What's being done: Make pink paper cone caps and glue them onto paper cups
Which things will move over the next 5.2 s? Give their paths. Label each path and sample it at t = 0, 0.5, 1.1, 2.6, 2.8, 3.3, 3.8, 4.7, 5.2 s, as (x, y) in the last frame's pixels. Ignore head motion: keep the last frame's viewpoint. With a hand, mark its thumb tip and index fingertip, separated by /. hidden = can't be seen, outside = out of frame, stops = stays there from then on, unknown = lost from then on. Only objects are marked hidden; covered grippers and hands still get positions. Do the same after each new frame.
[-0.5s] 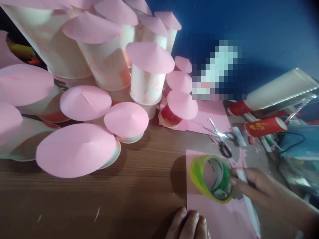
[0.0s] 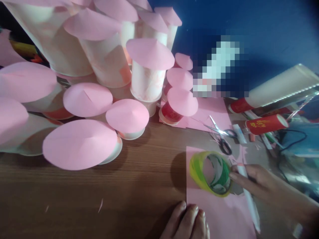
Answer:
yellow-green tape roll: (212, 173) (213, 172) (213, 172) (213, 172) (213, 172) (212, 175) (208, 170) (208, 170) (205, 168)
white pen: (266, 218) outside (260, 232) outside outside outside outside (208, 233) (213, 229)
left hand: (206, 228)/(203, 221) outside/(213, 235) (197, 204)/(192, 172) (195, 206)/(195, 175) (196, 212)/(196, 180) (260, 218)/(254, 168) (212, 200)/(231, 176) (213, 188)/(232, 182) (213, 190)/(225, 173)

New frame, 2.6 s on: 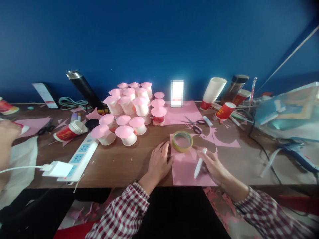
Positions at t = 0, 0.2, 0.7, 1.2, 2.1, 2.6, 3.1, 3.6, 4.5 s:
white pen: (200, 163) (204, 163) (186, 172) (181, 165) (175, 160) (179, 160) (194, 162) (202, 157) (212, 148)
left hand: (173, 156)/(170, 142) (165, 149)/(166, 139) (188, 143)/(190, 128) (176, 148)/(188, 138) (178, 145)/(188, 140) (179, 146)/(187, 139) (179, 147)/(189, 137) stops
right hand: (197, 150)/(192, 147) (205, 150)/(200, 153) (184, 174)/(179, 170) (183, 167)/(176, 159) (178, 158)/(172, 151) (184, 163)/(176, 159) (196, 164)/(189, 159) (203, 159)/(198, 155) (213, 149)/(208, 148)

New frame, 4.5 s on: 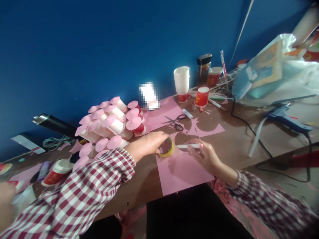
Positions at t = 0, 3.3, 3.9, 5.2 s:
white pen: (189, 146) (164, 126) (179, 133) (228, 161)
right hand: (189, 147)/(186, 146) (164, 126)/(165, 128) (181, 133)/(179, 136) (224, 161)/(215, 156)

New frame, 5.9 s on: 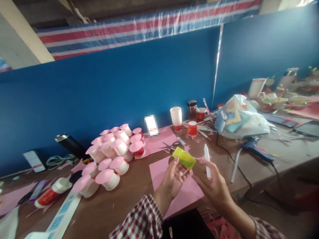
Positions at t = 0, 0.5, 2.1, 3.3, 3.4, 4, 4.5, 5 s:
yellow-green tape roll: (184, 158) (190, 162) (202, 146) stops
white pen: (207, 161) (204, 159) hidden (217, 148) stops
pink paper sheet with round cutout: (180, 191) (180, 191) (173, 189) (158, 187) (158, 187) (156, 180) (158, 165) (158, 165)
black-handled scissors: (171, 147) (171, 147) (171, 147) (172, 148) (172, 148) (180, 147) (175, 154) (174, 154)
left hand: (177, 158)/(183, 158) (180, 162)/(190, 164) (155, 171)/(152, 165) (145, 175)/(144, 170) (145, 175)/(144, 170) (146, 165)/(146, 166) (149, 154)/(150, 155) (149, 153)/(149, 155)

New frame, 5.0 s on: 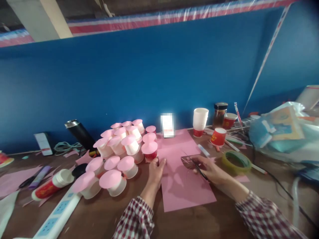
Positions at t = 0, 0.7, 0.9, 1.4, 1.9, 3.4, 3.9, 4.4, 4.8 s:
pink paper sheet with round cutout: (184, 183) (180, 177) (180, 179) (174, 175) (184, 191) (179, 188) (179, 188) (186, 194) (178, 197)
black-handled scissors: (195, 165) (192, 166) (192, 165) (196, 166) (198, 161) (193, 172) (190, 169) stops
left hand: (166, 159)/(164, 161) (165, 159)/(162, 158) (165, 158)/(163, 158) (164, 159)/(166, 156) (165, 161)/(167, 157) (172, 161)/(170, 161) (170, 160)/(170, 161) (174, 163)/(174, 166) (170, 164)/(171, 166)
right hand: (192, 170)/(187, 160) (192, 171)/(190, 161) (192, 170)/(190, 162) (194, 171)/(188, 159) (198, 161)/(190, 157) (188, 172)/(182, 168) (189, 172)/(184, 171) (190, 171)/(191, 175) (190, 175)/(187, 175)

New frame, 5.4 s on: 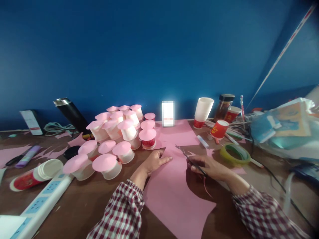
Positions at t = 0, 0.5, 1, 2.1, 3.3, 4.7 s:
pink paper sheet with round cutout: (174, 193) (173, 194) (178, 180) (169, 150) (168, 152) (164, 155)
black-handled scissors: (192, 161) (191, 163) (198, 156) (203, 151) (203, 152) (205, 154)
left hand: (173, 158)/(175, 157) (173, 160)/(175, 159) (171, 158)/(173, 150) (162, 146)/(161, 144) (162, 147)/(161, 145) (159, 148)/(158, 148)
right hand: (190, 167)/(191, 169) (191, 169)/(190, 170) (192, 156)/(195, 162) (195, 149)/(194, 149) (197, 148)/(195, 152) (199, 154)/(197, 157)

